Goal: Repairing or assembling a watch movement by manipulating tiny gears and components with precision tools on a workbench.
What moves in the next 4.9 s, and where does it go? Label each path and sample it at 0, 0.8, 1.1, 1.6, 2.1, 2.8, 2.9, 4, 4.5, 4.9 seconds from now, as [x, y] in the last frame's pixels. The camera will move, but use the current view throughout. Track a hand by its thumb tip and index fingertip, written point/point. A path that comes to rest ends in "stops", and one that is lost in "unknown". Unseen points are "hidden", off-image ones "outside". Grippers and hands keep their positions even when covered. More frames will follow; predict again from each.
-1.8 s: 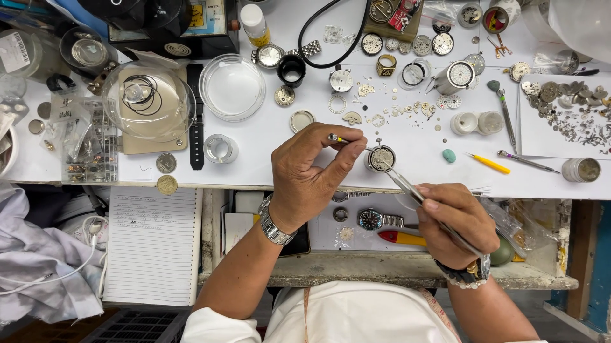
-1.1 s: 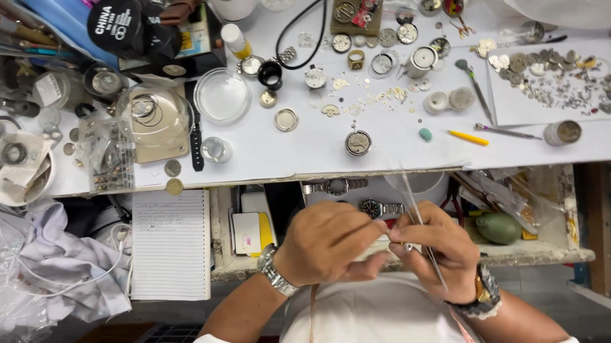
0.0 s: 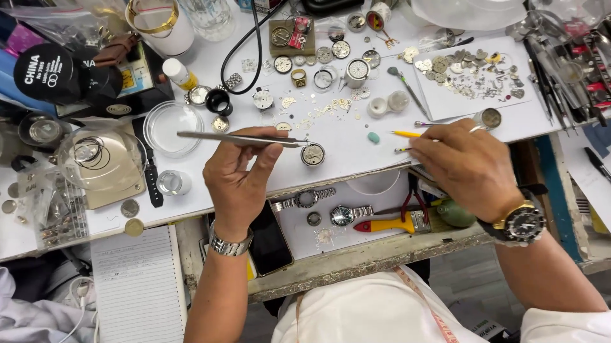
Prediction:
yellow-banded steel screwdriver: [416, 151] [393, 136] stops
purple-banded steel screwdriver: [434, 124] [454, 113] [388, 128] [332, 143] [329, 145] [327, 145] [326, 144] [321, 146] [315, 144] [323, 144]
right hand: [416, 147]/[417, 140] [454, 118]/[456, 111] [386, 130]/[413, 101] [332, 150]/[341, 123] [331, 148]/[337, 124] [329, 147]/[336, 124] [328, 146]/[336, 124] [323, 150]/[326, 132] [320, 141]/[316, 121] [330, 140]/[324, 118]

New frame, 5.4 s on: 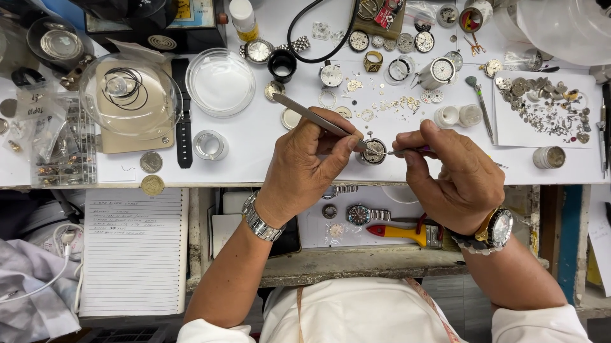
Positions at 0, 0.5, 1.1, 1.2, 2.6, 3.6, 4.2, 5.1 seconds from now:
purple-banded steel screwdriver: [412, 151] [411, 151] [406, 154] [405, 151] [405, 152] [402, 150] [414, 135] [401, 138]
right hand: [411, 144]/[428, 127] [410, 144]/[426, 128] [411, 150]/[419, 133] [407, 145]/[419, 133] [403, 146]/[416, 132] [402, 149]/[410, 133] [417, 141]/[440, 107] [405, 142]/[421, 114]

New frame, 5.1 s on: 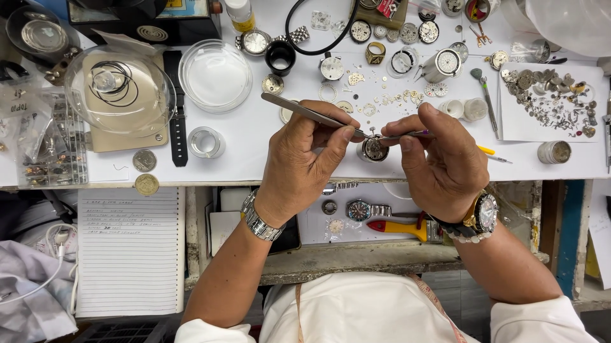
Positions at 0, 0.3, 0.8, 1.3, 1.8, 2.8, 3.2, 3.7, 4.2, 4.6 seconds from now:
purple-banded steel screwdriver: [407, 135] [407, 135] [406, 133] [402, 134] [405, 132] [404, 130] [399, 134] [397, 135] [414, 148] [416, 151]
right hand: [410, 139]/[428, 110] [411, 140]/[428, 111] [395, 134]/[414, 114] [405, 127]/[411, 108] [409, 126]/[416, 102] [400, 128]/[413, 103] [400, 134]/[402, 115] [399, 136]/[403, 115] [410, 152]/[440, 126] [414, 153]/[454, 139]

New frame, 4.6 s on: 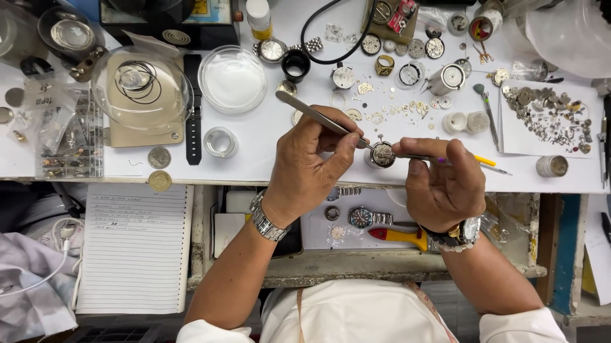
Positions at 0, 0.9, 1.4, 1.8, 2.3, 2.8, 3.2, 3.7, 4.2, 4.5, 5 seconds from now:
purple-banded steel screwdriver: [422, 157] [415, 158] [415, 158] [415, 158] [415, 158] [414, 158] [411, 156] [409, 155] [408, 153] stops
right hand: [419, 160]/[459, 146] [410, 160]/[438, 146] [409, 160]/[439, 147] [410, 159]/[438, 147] [410, 161]/[438, 146] [409, 161]/[437, 146] [407, 158]/[435, 143] [407, 158]/[432, 141] [403, 154]/[430, 136] [401, 154]/[426, 134] [399, 151]/[426, 129]

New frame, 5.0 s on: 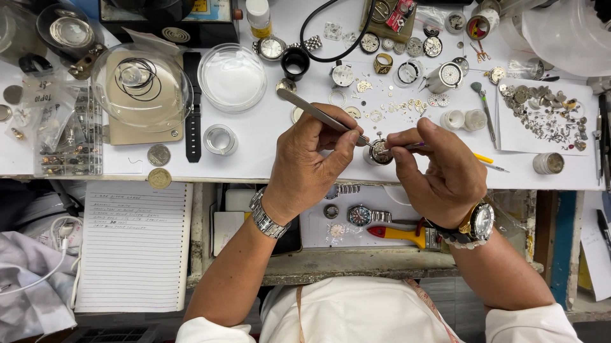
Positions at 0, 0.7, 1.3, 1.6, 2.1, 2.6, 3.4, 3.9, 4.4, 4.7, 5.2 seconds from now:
steel tweezers: [323, 116] [322, 116] [322, 116] [322, 116] [306, 100] [371, 113] [372, 116] stops
left hand: [355, 136]/[352, 125] [355, 135]/[352, 125] [355, 135]/[351, 124] [355, 135]/[352, 125] [334, 128]/[339, 124] [388, 167]/[361, 136] stops
right hand: [399, 147]/[426, 125] [400, 147]/[424, 126] [398, 146]/[423, 125] [403, 140]/[416, 121] [400, 141]/[413, 126] [408, 139]/[419, 120] [405, 140]/[416, 128] [403, 142]/[416, 126] [403, 140]/[414, 123] [403, 142]/[413, 126] [403, 142]/[411, 127]

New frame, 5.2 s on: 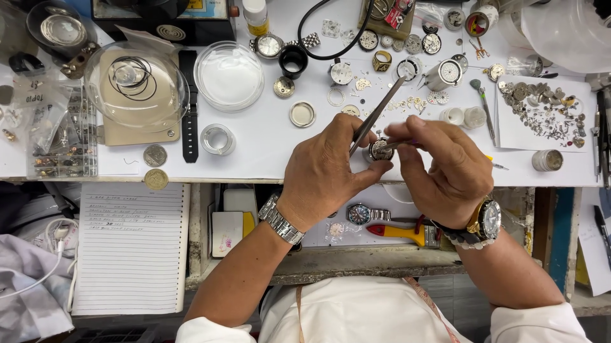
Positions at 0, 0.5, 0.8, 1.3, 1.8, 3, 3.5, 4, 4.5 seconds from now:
steel tweezers: [374, 115] [376, 114] [378, 113] [376, 117] [361, 123] [477, 173] [473, 171] [475, 189] [474, 192]
purple-banded steel screwdriver: [402, 142] [398, 143] [397, 143] [412, 147] [462, 168] [494, 155] stops
watch movement in round holder: [381, 151] [381, 150] [381, 149] [383, 150] [417, 148] [407, 144] [407, 143] [407, 140] [402, 140]
left hand: [387, 164]/[359, 137] [387, 162]/[361, 137] [388, 161]/[359, 140] [388, 164]/[362, 138] [368, 162]/[378, 160] [411, 163]/[386, 126] [406, 159]/[390, 127] [406, 158]/[389, 125] [405, 160]/[385, 123]
right hand: [403, 141]/[412, 126] [399, 147]/[405, 136] [400, 144]/[405, 135] [424, 144]/[448, 128] [474, 172]/[478, 167] [464, 166]/[476, 163] [462, 164]/[473, 161] [463, 179]/[470, 179] [463, 191]/[471, 176]

